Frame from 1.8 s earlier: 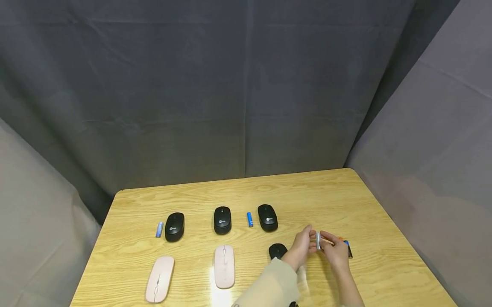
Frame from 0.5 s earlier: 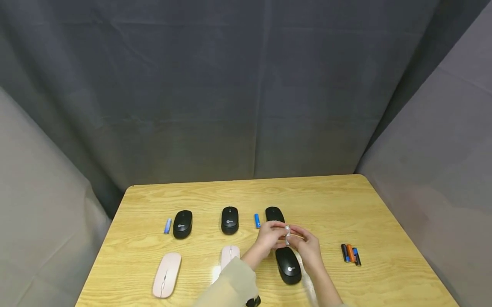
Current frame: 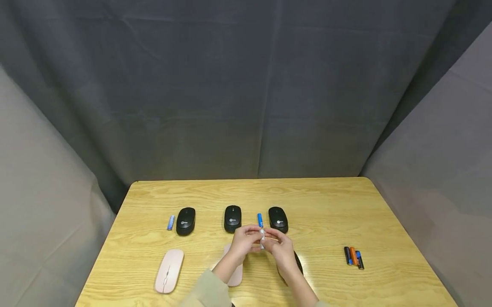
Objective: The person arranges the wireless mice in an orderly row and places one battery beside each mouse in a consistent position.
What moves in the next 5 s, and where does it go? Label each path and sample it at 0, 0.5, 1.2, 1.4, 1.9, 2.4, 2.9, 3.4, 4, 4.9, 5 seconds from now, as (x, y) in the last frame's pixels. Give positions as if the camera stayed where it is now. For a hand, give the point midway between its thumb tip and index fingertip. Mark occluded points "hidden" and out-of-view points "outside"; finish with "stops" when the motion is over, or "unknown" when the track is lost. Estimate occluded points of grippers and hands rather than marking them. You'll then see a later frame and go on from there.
silver-white battery: (263, 238) (228, 245) (188, 254) (178, 258) (155, 264) (153, 266) (155, 268) stops
left hand: (269, 228) (235, 235) (197, 244) (188, 247) (168, 253) (164, 252) (166, 251) (168, 252) (167, 252) (163, 237) (168, 235)
right hand: (270, 232) (236, 239) (197, 248) (188, 251) (170, 250) (169, 246) (166, 249) (169, 250) (169, 249) (168, 250) (173, 249)

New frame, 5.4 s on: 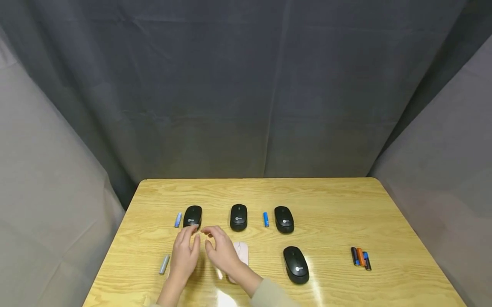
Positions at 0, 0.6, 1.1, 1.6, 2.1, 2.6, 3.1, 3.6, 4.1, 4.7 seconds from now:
black and blue battery: (354, 256) (354, 256) (354, 256) (354, 253) (354, 251) (351, 254) (341, 258) (338, 260) (337, 259) (334, 254)
left hand: (207, 228) (262, 232) (308, 234) (338, 240) (345, 237) (345, 240) (339, 243) stops
right hand: (212, 233) (268, 230) (316, 229) (348, 237) (361, 242) (358, 245) (348, 250) (346, 250) (345, 252) (339, 246)

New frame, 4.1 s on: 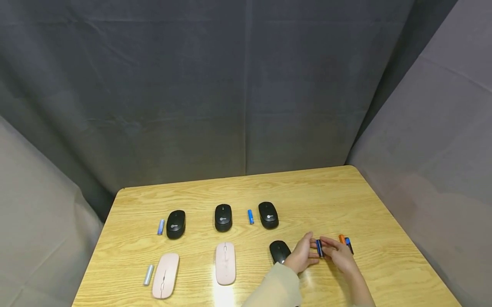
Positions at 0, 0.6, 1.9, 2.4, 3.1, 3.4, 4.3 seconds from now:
black and blue battery: (320, 248) (317, 244) (270, 248) (262, 253) (261, 256) stops
left hand: (321, 234) (320, 233) (278, 237) (270, 245) (266, 248) (263, 242) (260, 239)
right hand: (327, 240) (321, 236) (277, 240) (269, 249) (267, 252) (269, 252) (273, 235)

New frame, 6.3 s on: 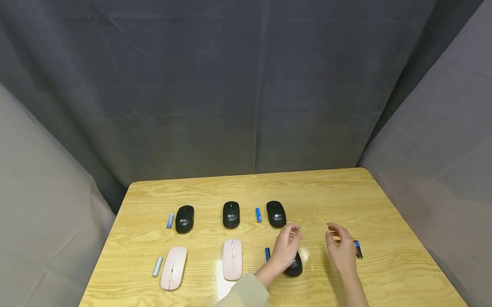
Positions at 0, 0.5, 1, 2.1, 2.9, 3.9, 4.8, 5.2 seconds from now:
orange battery: (351, 245) (351, 245) (351, 244) (336, 244) (333, 248) (326, 239) (304, 224) (288, 220)
left hand: (307, 227) (330, 227) (341, 227) (334, 230) (331, 233) (329, 226) (308, 216) (292, 211)
right hand: (332, 226) (355, 231) (361, 232) (344, 239) (341, 241) (334, 234) (310, 218) (294, 214)

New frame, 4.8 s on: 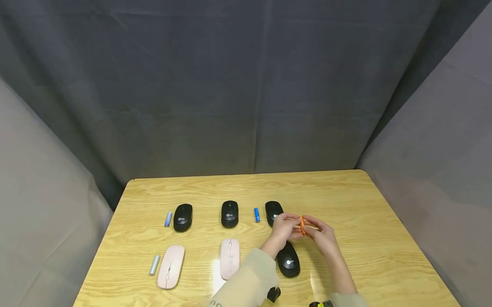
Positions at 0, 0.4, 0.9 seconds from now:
orange battery: (302, 225) (287, 221) (261, 215)
left hand: (306, 217) (291, 212) (266, 206)
right hand: (309, 219) (293, 214) (268, 209)

